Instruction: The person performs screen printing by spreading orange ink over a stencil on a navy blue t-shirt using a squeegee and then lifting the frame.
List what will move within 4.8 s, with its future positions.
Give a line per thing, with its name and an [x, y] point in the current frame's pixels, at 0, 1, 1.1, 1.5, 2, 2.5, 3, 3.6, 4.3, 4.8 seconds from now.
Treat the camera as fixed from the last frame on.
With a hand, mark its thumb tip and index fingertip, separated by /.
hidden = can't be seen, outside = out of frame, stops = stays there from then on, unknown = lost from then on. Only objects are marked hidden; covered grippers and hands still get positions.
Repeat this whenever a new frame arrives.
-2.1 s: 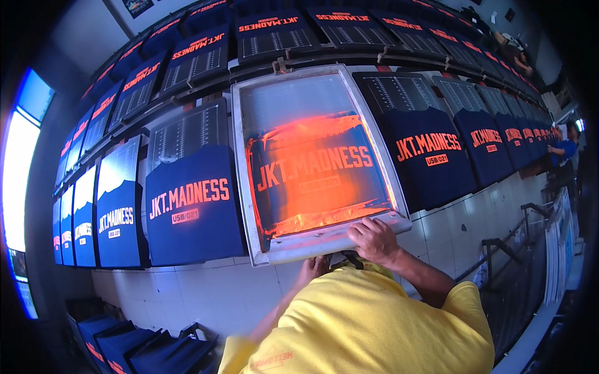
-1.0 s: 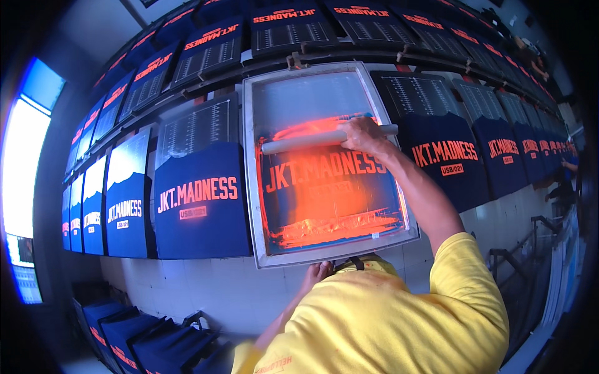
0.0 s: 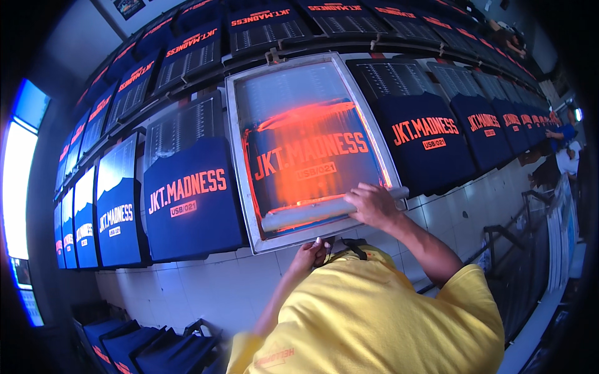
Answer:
metal screen printing frame: [307, 150] [309, 142] [310, 141] [306, 138] [307, 137] [309, 141] stops
metal-handled squeegee: [332, 208] [335, 220] [336, 219] [336, 219] [336, 219] [336, 219] [332, 213] [332, 211] [311, 131] [315, 183]
left hand: [320, 237]/[325, 248] [316, 255]/[316, 255] [300, 262]/[300, 261] [245, 232]/[243, 228] [246, 230]/[244, 230] [244, 230]/[240, 228] [280, 239]/[283, 221] [278, 231]/[282, 212] [262, 147]/[267, 139] [261, 207]/[264, 194]
right hand: [353, 210]/[352, 202] [351, 228]/[356, 208] [371, 201]/[375, 188] [396, 177]/[395, 172] [397, 178]/[395, 173] [395, 179]/[395, 175] [387, 212]/[378, 191] [386, 198]/[384, 192] [358, 117]/[355, 114] [372, 170]/[367, 165]

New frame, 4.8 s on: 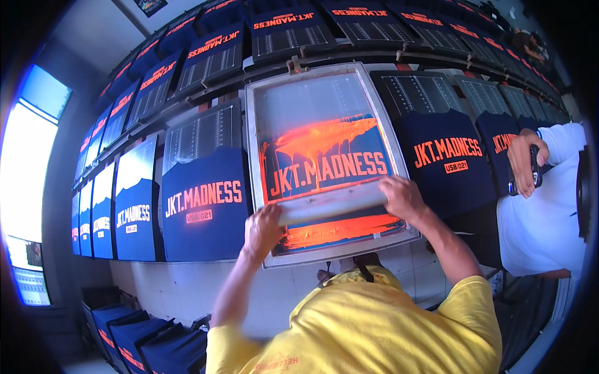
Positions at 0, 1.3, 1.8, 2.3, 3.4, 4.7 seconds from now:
metal screen printing frame: [326, 162] [326, 162] [326, 162] [326, 162] [326, 156] [268, 169]
metal-handled squeegee: [331, 203] [318, 142] [331, 179] [339, 235] [217, 261] [217, 261]
left hand: [275, 223]/[278, 211] [263, 157]/[267, 152] [268, 198]/[272, 190] [288, 261]/[292, 243] [259, 233]/[258, 234] [203, 247]/[210, 247]
right hand: [389, 194]/[384, 189] [371, 132]/[369, 129] [392, 173]/[389, 167] [389, 243]/[389, 230] [413, 194]/[413, 192] [375, 205]/[376, 200]

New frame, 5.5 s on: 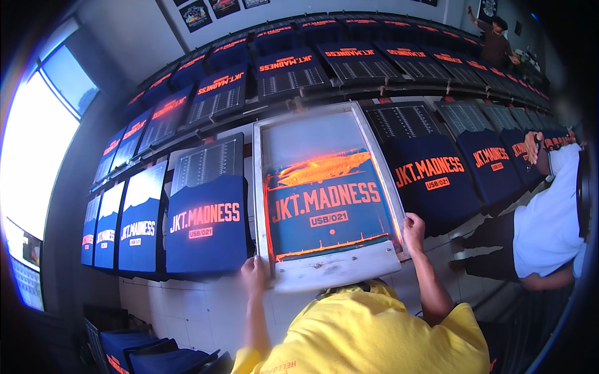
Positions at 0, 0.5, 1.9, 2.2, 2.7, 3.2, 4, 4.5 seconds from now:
metal screen printing frame: [323, 189] [318, 183] [319, 183] [320, 182] [320, 183] [318, 185] [315, 185] [311, 182]
metal-handled squeegee: [337, 267] [337, 267] [337, 267] [337, 267] [337, 267] [329, 250] [316, 167] [312, 167]
left hand: [256, 256]/[260, 259] [253, 249]/[256, 252] [258, 248]/[257, 252] [257, 248]/[256, 253] [263, 261]/[266, 262] [330, 274]/[333, 278] [329, 271]/[334, 285] [328, 271]/[334, 285]
right hand: [406, 217]/[405, 214] [400, 211]/[400, 208] [399, 211]/[398, 206] [398, 212]/[397, 206] [382, 228]/[383, 215] [352, 252]/[342, 242] [329, 170]/[326, 159] [325, 169]/[323, 160]

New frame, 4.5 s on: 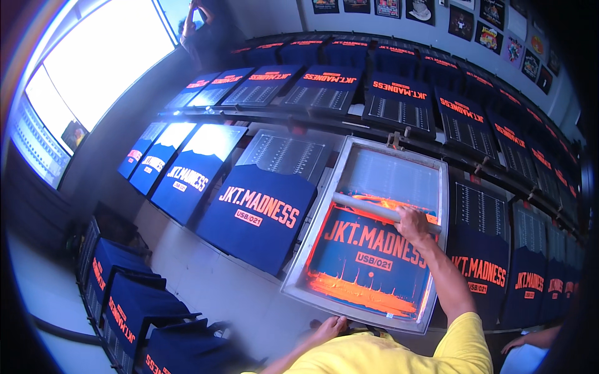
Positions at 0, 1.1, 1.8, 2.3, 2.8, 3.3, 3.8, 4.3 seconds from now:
metal-handled squeegee: [385, 213] [375, 246] [394, 226] [385, 261] [368, 290] [365, 299] [363, 306] [360, 304]
left hand: [346, 315]/[342, 327] [347, 313]/[341, 326] [345, 315]/[341, 329] [343, 316]/[338, 327] [345, 310]/[342, 320] [343, 312]/[342, 317] [339, 317]/[340, 318] [317, 322]/[321, 321]
right hand: [397, 222]/[399, 213] [387, 255]/[388, 247] [407, 234]/[410, 227] [400, 268]/[399, 262] [386, 301]/[384, 294] [382, 310]/[382, 305] [371, 320]/[377, 311] [410, 303]/[419, 295]

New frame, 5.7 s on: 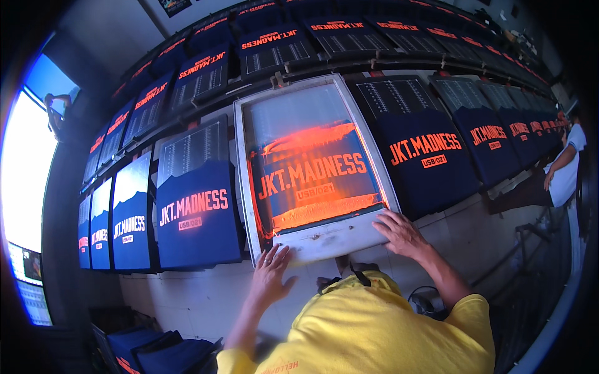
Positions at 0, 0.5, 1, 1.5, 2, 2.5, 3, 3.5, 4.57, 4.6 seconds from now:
metal-handled squeegee: [331, 238] [330, 225] [327, 206] [309, 153] [320, 211] [315, 210] [301, 160] [302, 146] [323, 240] [323, 241]
left hand: [290, 275]/[289, 254] [280, 242]/[282, 231] [277, 222]/[280, 212] [266, 172]/[269, 166] [267, 233]/[270, 221] [269, 226]/[270, 217] [256, 176]/[259, 171] [249, 163]/[253, 157] [283, 262]/[271, 240] [281, 260]/[266, 238]
right hand: [386, 245]/[377, 223] [384, 219]/[381, 211] [378, 192]/[374, 188] [356, 138]/[351, 134] [372, 200]/[367, 195] [368, 200]/[363, 195] [351, 149]/[347, 147] [355, 133]/[351, 129] [373, 230]/[378, 212] [376, 223]/[381, 206]

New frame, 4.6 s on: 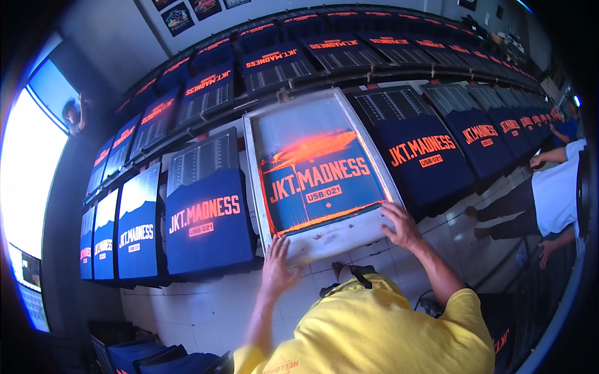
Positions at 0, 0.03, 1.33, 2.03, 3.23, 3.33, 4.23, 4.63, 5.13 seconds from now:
metal screen printing frame: [318, 170] [318, 170] [316, 170] [249, 193] [214, 201] [213, 202] [213, 202] [207, 201] [214, 207]
metal-handled squeegee: [335, 237] [201, 269] stops
left hand: [296, 261]/[284, 240] [295, 259]/[279, 239] [254, 233]/[258, 236] [191, 258]/[200, 260] [168, 254]/[175, 256] [168, 255]/[174, 256] [167, 251]/[173, 255] [160, 254]/[165, 261] [166, 246]/[170, 255]
right hand: [381, 226]/[384, 209] [383, 219]/[387, 204] [406, 178]/[394, 172] [336, 208]/[336, 201] [279, 217]/[281, 211] [278, 217]/[280, 212] [273, 214]/[274, 212] [263, 220]/[264, 216] [261, 214]/[265, 208]

